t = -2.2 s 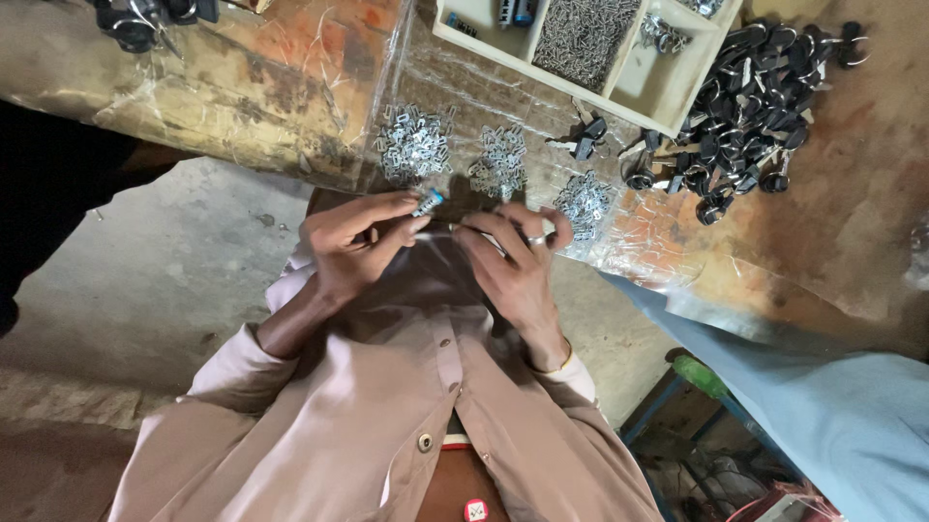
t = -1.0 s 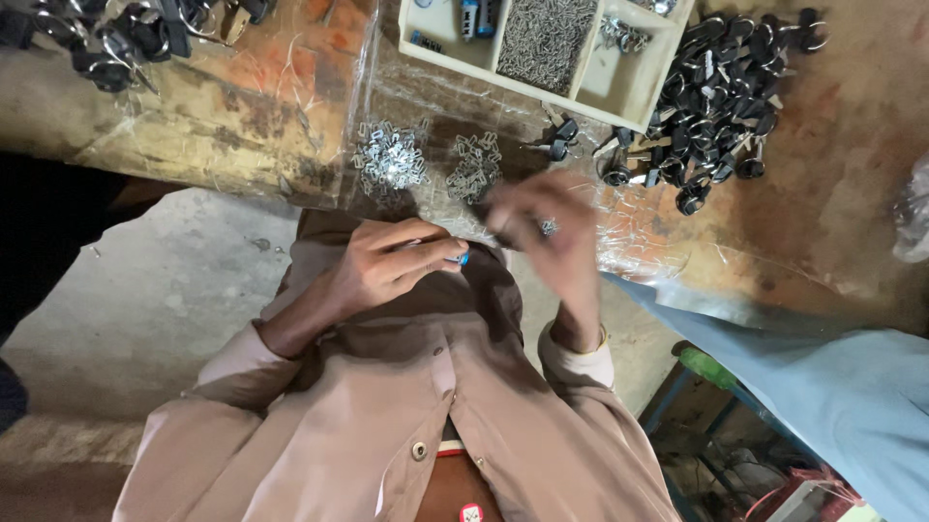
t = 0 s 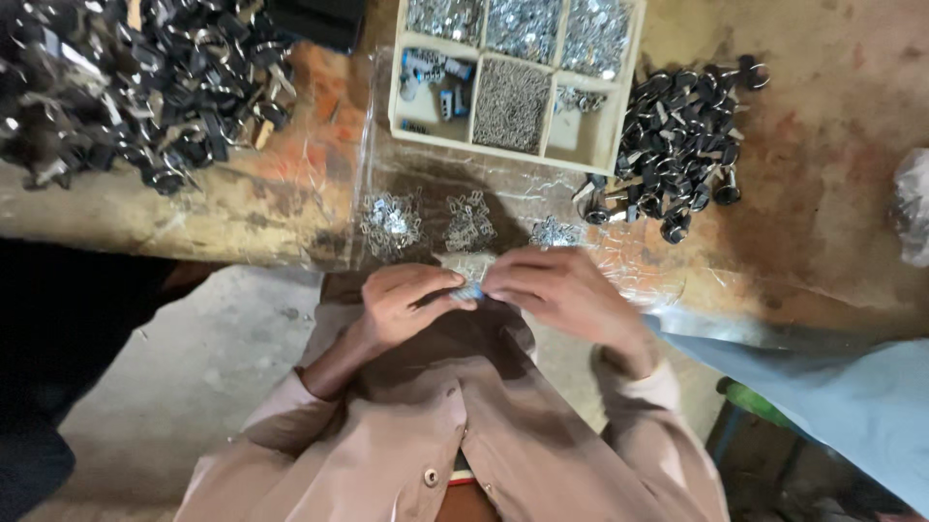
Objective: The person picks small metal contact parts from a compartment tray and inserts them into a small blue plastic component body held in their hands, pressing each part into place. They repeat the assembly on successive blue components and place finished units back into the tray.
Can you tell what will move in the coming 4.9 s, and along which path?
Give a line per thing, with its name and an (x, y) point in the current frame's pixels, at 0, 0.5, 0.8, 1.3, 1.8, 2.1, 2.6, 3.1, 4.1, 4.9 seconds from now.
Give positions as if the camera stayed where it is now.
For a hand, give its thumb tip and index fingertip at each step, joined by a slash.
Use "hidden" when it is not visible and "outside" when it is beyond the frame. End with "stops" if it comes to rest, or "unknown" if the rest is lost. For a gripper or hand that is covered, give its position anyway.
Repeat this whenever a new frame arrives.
blue-capped lock cylinder: hidden hidden hidden hidden hidden (470, 114) (499, 112) (498, 97) stops
black-headed keys on a ring: (569, 165) (624, 53) hidden hidden hidden hidden hidden hidden hidden hidden
black-headed keys on a ring: hidden hidden (601, 206) (601, 206) (611, 196) (634, 204) (552, 186) hidden hidden hidden
left hand: (465, 300)/(455, 278) (471, 301)/(463, 279) (425, 231)/(424, 206) (424, 144)/(403, 128) (432, 123)/(428, 117) (481, 126)/(489, 108) (496, 125)/(504, 98) (490, 112)/(492, 85) (492, 116)/(490, 87) (493, 119)/(495, 93)
right hand: (502, 297)/(485, 282) (616, 60)/(602, 52) (621, 236)/(627, 202) (632, 232)/(645, 207) (618, 221)/(624, 208) (633, 217)/(643, 224) (544, 202)/(560, 185) (519, 113)/(527, 105) (512, 111)/(519, 91) (512, 108)/(516, 93)

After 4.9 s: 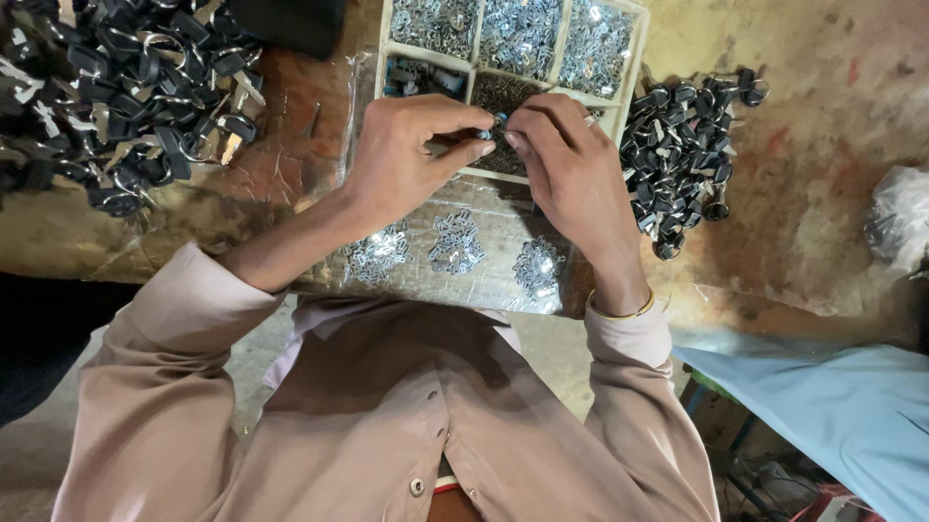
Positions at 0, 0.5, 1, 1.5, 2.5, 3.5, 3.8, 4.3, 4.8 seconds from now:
right hand: (509, 138)/(515, 124) (510, 127)/(516, 117) (515, 145)/(506, 128) (506, 134)/(515, 123) (508, 131)/(505, 120) (520, 116)/(525, 112) (507, 132)/(507, 120) (517, 124)/(516, 102) (523, 132)/(533, 118)

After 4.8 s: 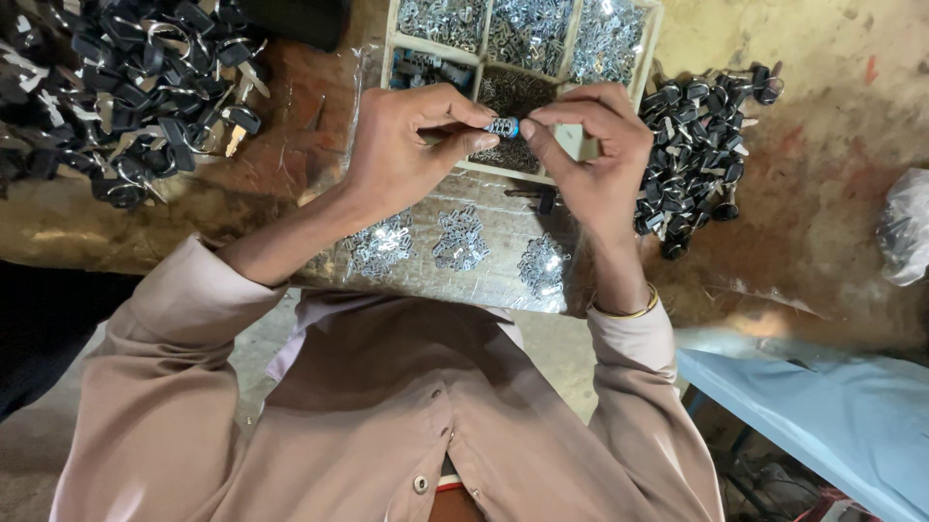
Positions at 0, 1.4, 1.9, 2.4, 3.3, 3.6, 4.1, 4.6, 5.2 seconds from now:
blue-capped lock cylinder: (502, 128) (500, 135) (417, 289) (428, 305) (432, 292) (413, 294) (414, 291) (420, 291) (405, 292)
left hand: (489, 136)/(482, 118) (484, 145)/(474, 130) (408, 300)/(401, 274) (421, 314)/(419, 294) (422, 307)/(421, 288) (406, 308)/(399, 290) (410, 306)/(399, 290) (414, 307)/(406, 292) (401, 306)/(391, 292)
right hand: (530, 127)/(541, 114) (539, 231)/(539, 217) (471, 312)/(499, 275) (471, 316)/(511, 266) (446, 304)/(455, 278) (432, 298)/(422, 278) (458, 309)/(450, 301) (431, 304)/(446, 289) (433, 328)/(423, 316)

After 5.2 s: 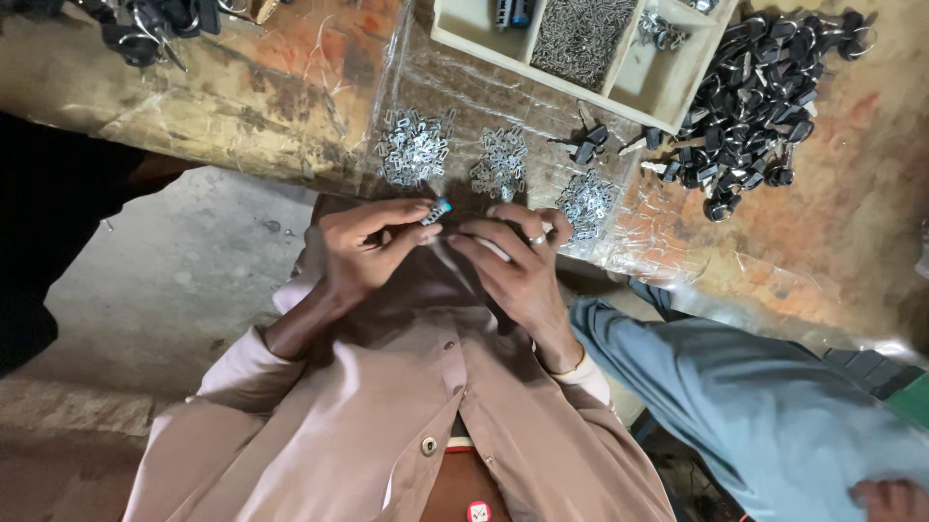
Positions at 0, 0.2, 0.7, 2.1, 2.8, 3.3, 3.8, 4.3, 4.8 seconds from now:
blue-capped lock cylinder: (436, 212) (462, 219) (471, 221) (443, 208) (475, 218) (487, 224) (475, 223) stops
left hand: (428, 227)/(421, 208) (452, 235)/(450, 213) (454, 237)/(459, 216) (432, 225)/(429, 206) (465, 231)/(466, 209) (466, 239)/(473, 226) (461, 236)/(463, 219) (465, 237)/(465, 216) (452, 235)/(458, 219)
right hand: (461, 253)/(454, 237) (494, 230)/(504, 217) (481, 234)/(496, 225) (422, 219)/(419, 187) (480, 262)/(472, 254) (487, 246)/(505, 237) (541, 251)/(551, 245) (501, 242)/(504, 232) (469, 243)/(479, 228)

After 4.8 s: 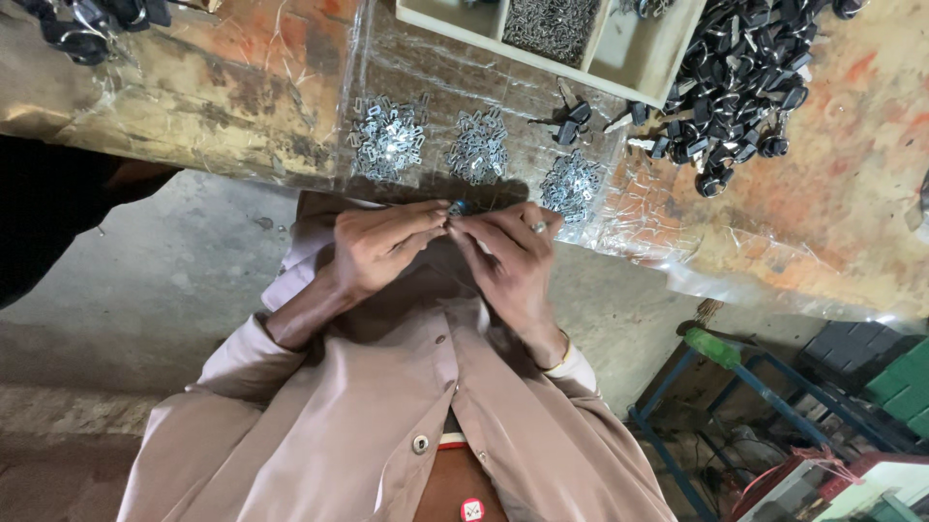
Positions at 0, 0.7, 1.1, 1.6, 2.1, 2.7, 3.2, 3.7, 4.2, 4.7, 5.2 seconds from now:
blue-capped lock cylinder: (454, 212) (442, 206) (445, 208) (469, 242) (455, 206) (470, 219) hidden hidden hidden hidden hidden
black-headed keys on a ring: (572, 122) (572, 122) (572, 122) (572, 122) (598, 209) (525, 229) hidden hidden hidden hidden hidden
black-headed keys on a ring: (633, 115) (633, 115) (633, 115) (633, 115) (633, 115) (633, 115) (633, 115) (633, 115) (633, 115) (644, 120) (680, 118)
left hand: (434, 225)/(438, 209) (432, 221)/(427, 202) (434, 223)/(428, 202) (454, 247)/(462, 231) (454, 211)/(453, 188) (450, 217)/(452, 202) (446, 231)/(431, 195) (441, 211)/(435, 182) (452, 18)/outside outside outside
right hand: (451, 233)/(459, 217) (479, 227)/(484, 220) (451, 222)/(477, 202) (469, 250)/(478, 224) (593, 194)/(610, 176) (485, 226)/(494, 205) (733, 9)/outside outside (661, 144)/(676, 124) (654, 138)/(671, 111) (697, 125)/(704, 107)

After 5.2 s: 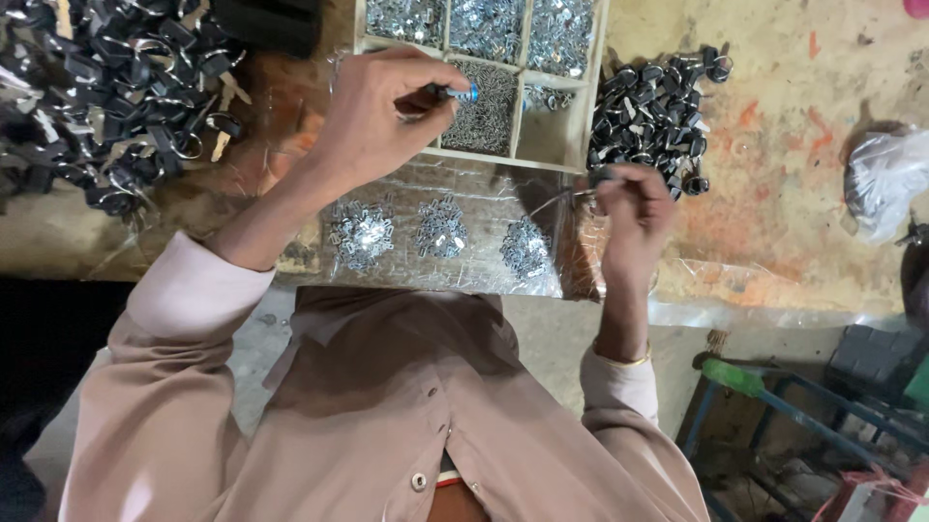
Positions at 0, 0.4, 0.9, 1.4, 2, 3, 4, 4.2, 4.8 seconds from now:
black-headed keys on a ring: (598, 180) (527, 193) (511, 188) stops
left hand: (452, 101)/(467, 80) (455, 104)/(463, 82) (462, 114)/(469, 95) (461, 117)/(465, 89) (461, 122)/(457, 96) (459, 121)/(458, 99) (459, 116)/(458, 90) stops
right hand: (612, 184)/(612, 170) (522, 188)/(535, 183) (523, 161)/(535, 152) (496, 113)/(500, 101) (487, 109)/(475, 96) (477, 116)/(472, 96) (490, 117)/(496, 106) (491, 103)/(498, 93) (483, 115)/(477, 91)

